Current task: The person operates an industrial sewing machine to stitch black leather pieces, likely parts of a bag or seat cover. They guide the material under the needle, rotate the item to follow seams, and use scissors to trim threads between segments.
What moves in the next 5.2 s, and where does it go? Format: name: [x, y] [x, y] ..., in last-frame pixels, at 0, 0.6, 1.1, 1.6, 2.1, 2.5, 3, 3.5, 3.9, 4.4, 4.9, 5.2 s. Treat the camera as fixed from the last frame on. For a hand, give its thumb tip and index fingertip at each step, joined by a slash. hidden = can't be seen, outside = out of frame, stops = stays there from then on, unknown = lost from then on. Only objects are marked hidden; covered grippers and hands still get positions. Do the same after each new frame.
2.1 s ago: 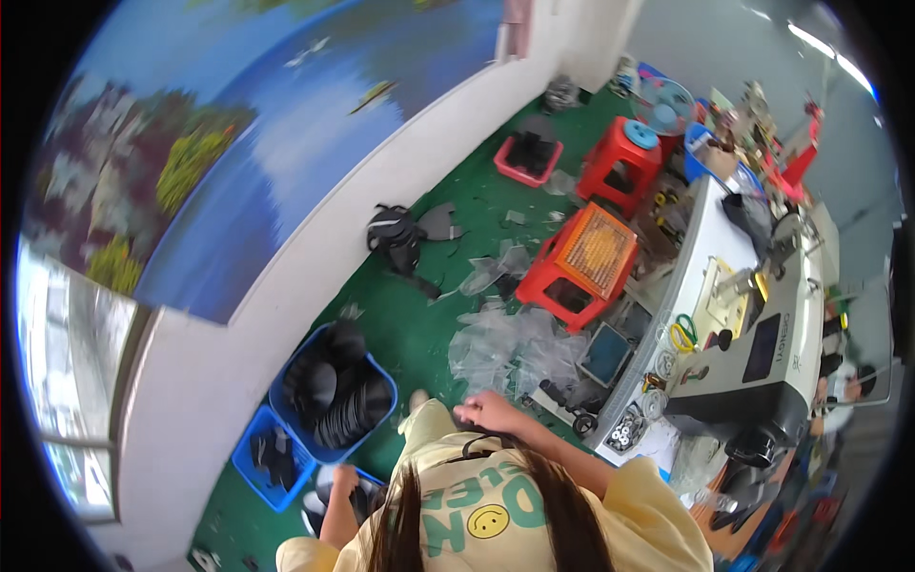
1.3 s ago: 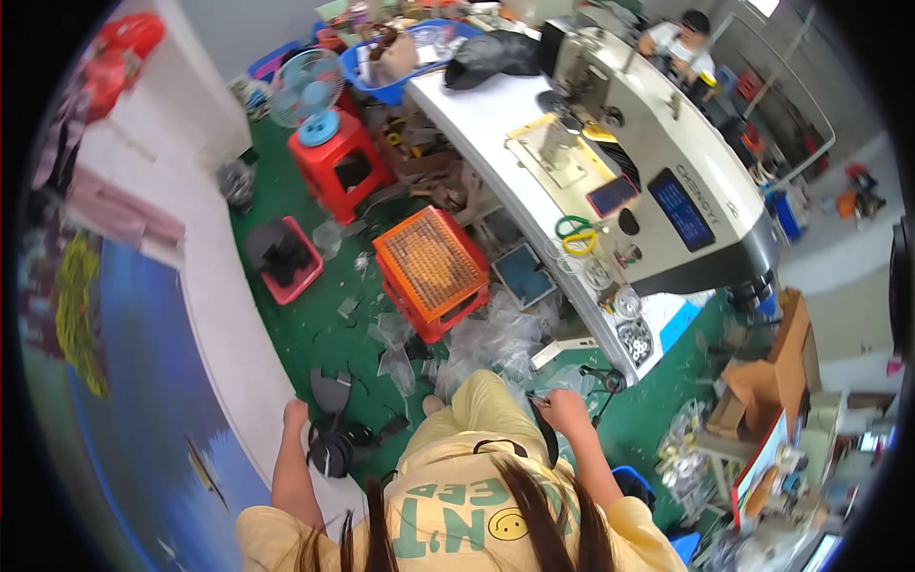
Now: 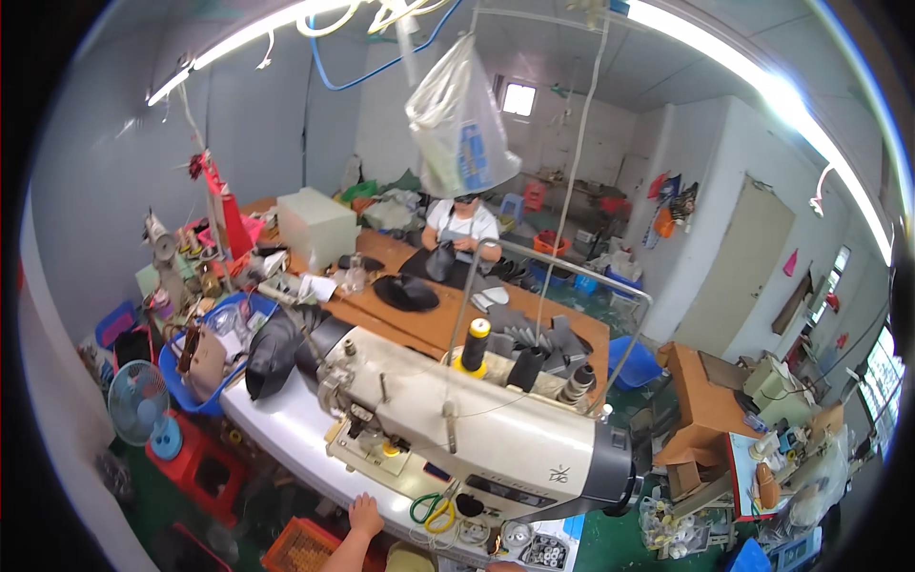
left hand: [377, 515]/[373, 498] [383, 468]/[385, 449] [348, 257]/[349, 234] [344, 246]/[346, 226] [310, 276]/[313, 257] [303, 300]/[307, 282] [327, 329]/[335, 314] [354, 414]/[367, 410] [338, 486]/[345, 488] [304, 522]/[306, 528] [322, 512]/[323, 512] [331, 518]/[334, 516]
right hand: outside [479, 527]/[479, 521] [439, 441]/[440, 438] [404, 426]/[409, 425] [392, 465]/[399, 463] [386, 456]/[395, 456] [395, 453]/[402, 453] [405, 441]/[412, 440] [400, 426]/[407, 424] [423, 432]/[420, 434] [439, 527]/[435, 527] [420, 523]/[422, 520]

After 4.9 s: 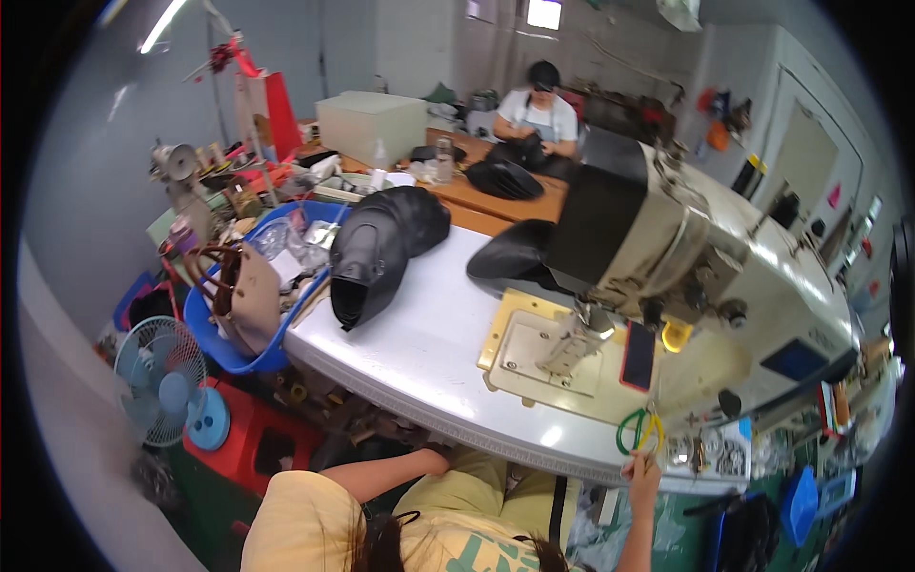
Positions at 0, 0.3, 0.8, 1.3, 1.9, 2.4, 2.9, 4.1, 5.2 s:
black leather shoe upper: [366, 272] [366, 272] [366, 272] [369, 278] [365, 285] [447, 374] [513, 434] [519, 455] [523, 449]
small yellow-handled thread snips: [635, 460] [615, 456] [613, 460] [584, 443] [600, 426] [591, 422] [598, 413] stops
left hand: [439, 471]/[438, 470] [449, 475]/[450, 471] [454, 462]/[457, 461] [334, 286]/[339, 256] [328, 289]/[333, 268] [389, 380]/[390, 376] [495, 375]/[504, 357] [530, 405]/[525, 420] [517, 415]/[499, 419]
right hand: [639, 454]/[630, 456] [609, 456]/[611, 450] [607, 452]/[608, 455] [578, 435]/[580, 437] [592, 427]/[602, 422] [583, 426]/[601, 407] [549, 430]/[542, 416] [544, 436]/[542, 427] [551, 427]/[549, 415]

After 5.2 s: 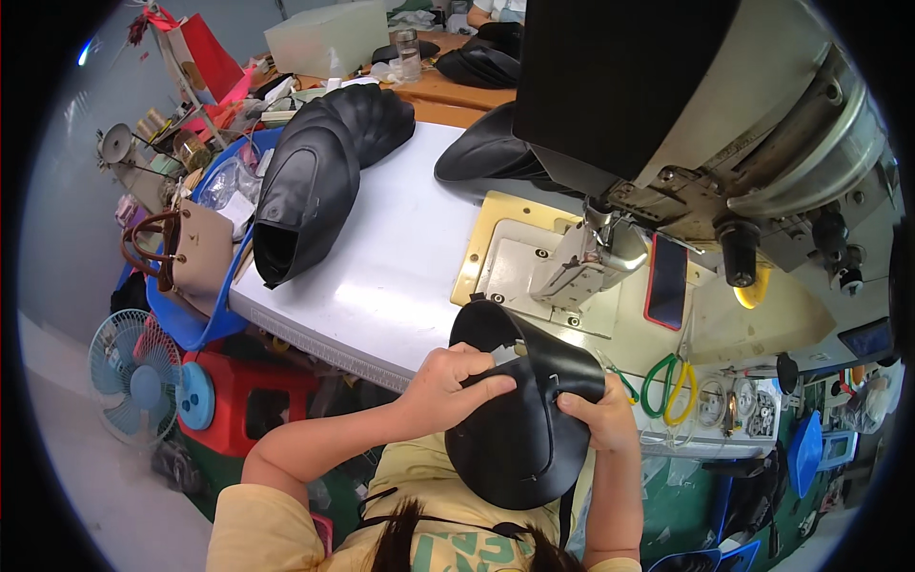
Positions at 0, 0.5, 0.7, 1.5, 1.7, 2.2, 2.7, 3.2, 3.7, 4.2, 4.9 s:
black leather shoe upper: [522, 412] [523, 412] [509, 347] [525, 330] [555, 316] [578, 312] [585, 313] [590, 320] [593, 314] stops
small yellow-handled thread snips: [623, 383] [623, 383] [623, 387] [624, 403] [636, 380] hidden hidden hidden hidden hidden hidden
left hand: [507, 383]/[482, 387] [503, 377]/[490, 394] [458, 342]/[461, 353] [456, 359]/[470, 356] [492, 335]/[508, 353] [529, 292]/[563, 274] [561, 277]/[572, 263] [552, 279]/[571, 265] [571, 261]/[584, 252] [560, 261]/[573, 256] [567, 266]/[575, 256]
right hand: [556, 400]/[554, 379] [562, 381]/[557, 373] [596, 369]/[600, 362] [584, 398]/[592, 362] [590, 367]/[630, 321] [627, 302]/[631, 282] [613, 313]/[624, 287] [618, 301]/[621, 284] [621, 300]/[628, 285] [623, 293]/[630, 285] [638, 290]/[648, 278]

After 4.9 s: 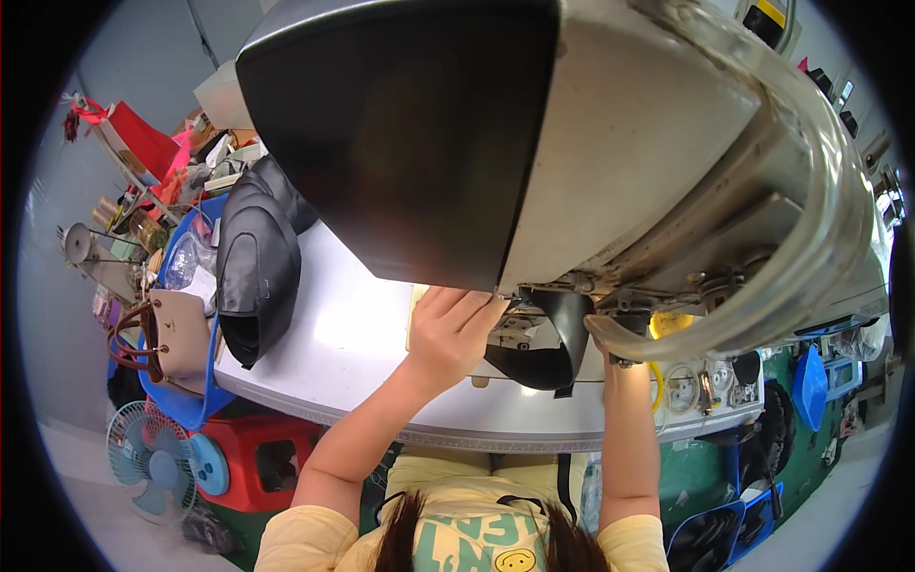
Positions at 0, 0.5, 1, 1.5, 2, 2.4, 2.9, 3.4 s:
black leather shoe upper: [540, 336] [529, 336] [493, 322] [460, 328] [455, 326] [453, 326] [447, 324] [471, 332]
small yellow-handled thread snips: hidden [597, 412] [515, 412] [516, 414] [526, 409] [529, 399] [503, 396] [522, 390]
left hand: [494, 312]/[498, 303] [494, 320]/[500, 307] [427, 316]/[418, 292] [419, 336]/[433, 305] [425, 340]/[430, 305] [425, 336]/[426, 298] [440, 334]/[434, 300] [379, 304]/[431, 296]
right hand: [586, 297]/[596, 282] [573, 376]/[576, 366] [516, 388]/[514, 369] [522, 404]/[503, 370] [533, 395]/[512, 359] [535, 380]/[516, 349] [509, 376]/[503, 343] [533, 372]/[512, 333]

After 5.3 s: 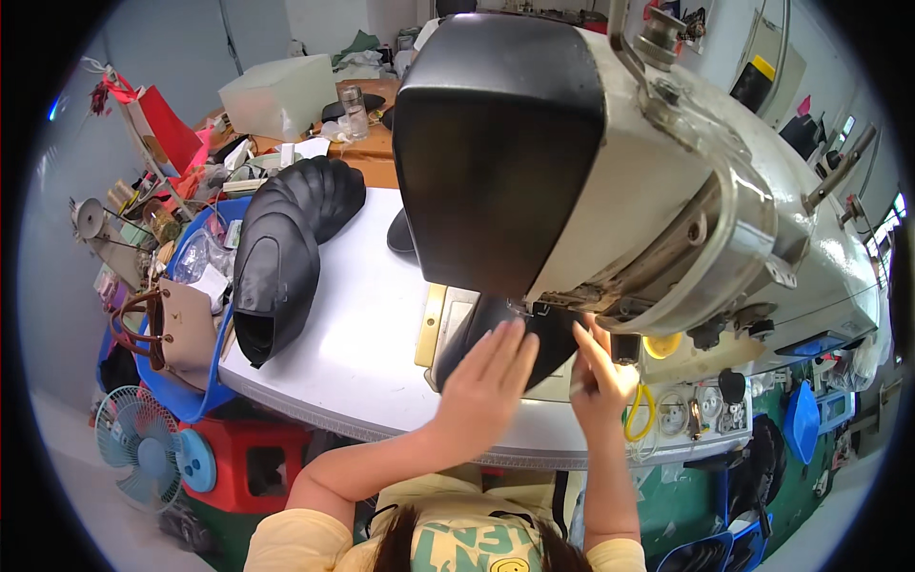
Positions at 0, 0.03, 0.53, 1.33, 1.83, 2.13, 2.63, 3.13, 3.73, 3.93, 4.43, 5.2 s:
black leather shoe upper: [508, 343] [512, 340] [412, 326] [393, 233] [422, 219] stops
black leather shoe upper: [274, 290] [274, 290] [274, 290] [274, 290] [274, 290] [272, 280] [319, 326] [528, 370] [532, 364] [532, 367] [530, 363] [532, 354]
small yellow-handled thread snips: [590, 389] [594, 398] [454, 342] [479, 381] [497, 402] [495, 399] [492, 416] [594, 361] hidden hidden hidden [528, 402]
left hand: [509, 378]/[526, 338] [496, 366]/[512, 327] [371, 330]/[388, 329] [353, 238]/[360, 240] [378, 240]/[379, 216] [251, 323]/[257, 287] [301, 364]/[301, 354] [502, 350]/[503, 346] [501, 334]/[516, 323] [501, 335]/[515, 324] [500, 326]/[511, 321] [497, 335]/[505, 322]
right hand: [591, 357]/[580, 332] [587, 363]/[581, 341] [450, 347]/[456, 334] [467, 383]/[475, 371] [486, 402]/[496, 385] [490, 399]/[492, 390] [472, 413]/[473, 382] [564, 356]/[567, 336] [572, 325]/[579, 314] [568, 329]/[576, 318] [570, 331]/[574, 322] [536, 384]/[527, 353]

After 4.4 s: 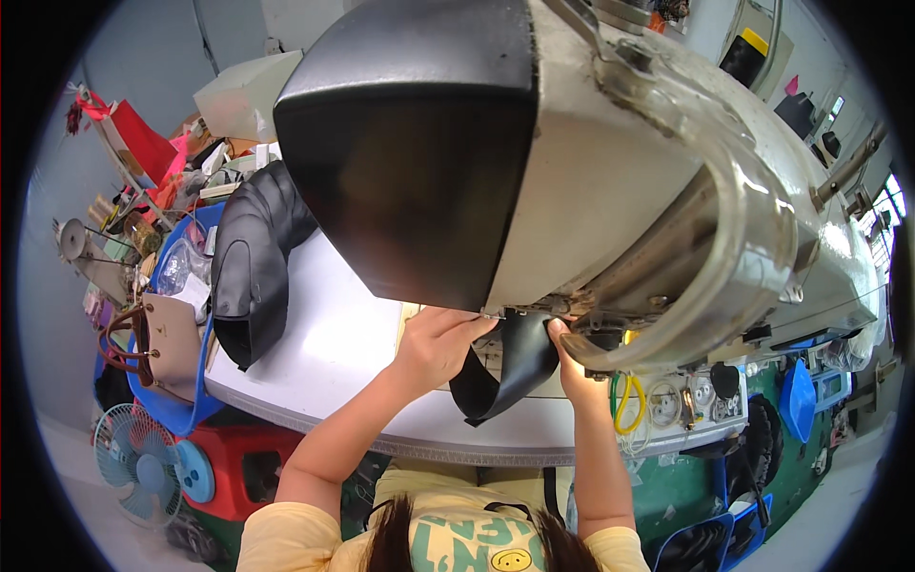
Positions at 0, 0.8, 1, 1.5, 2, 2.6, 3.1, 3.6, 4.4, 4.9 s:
black leather shoe upper: [510, 360] [511, 352] [509, 350] [504, 356] [480, 338] [446, 338] [437, 339] [435, 337] [438, 336] [453, 353]
small yellow-handled thread snips: hidden [507, 404] [514, 396] [537, 385] [531, 402] [479, 429] [491, 429] [507, 417] [482, 409] [503, 405]
left hand: [476, 325]/[486, 319] [475, 333]/[481, 319] [479, 326]/[484, 315] [484, 326]/[486, 319] [436, 334]/[422, 304] [415, 343]/[426, 321] [416, 361]/[421, 333] [423, 360]/[422, 326] [440, 347]/[437, 313] [457, 388]/[461, 346]
right hand: [550, 327]/[555, 316] [516, 384]/[503, 353] [526, 378]/[509, 347] [554, 376]/[522, 335] [542, 380]/[523, 352] [489, 416]/[477, 383] [499, 418]/[485, 382] [519, 408]/[494, 374] [488, 391]/[489, 354] [525, 387]/[506, 340]

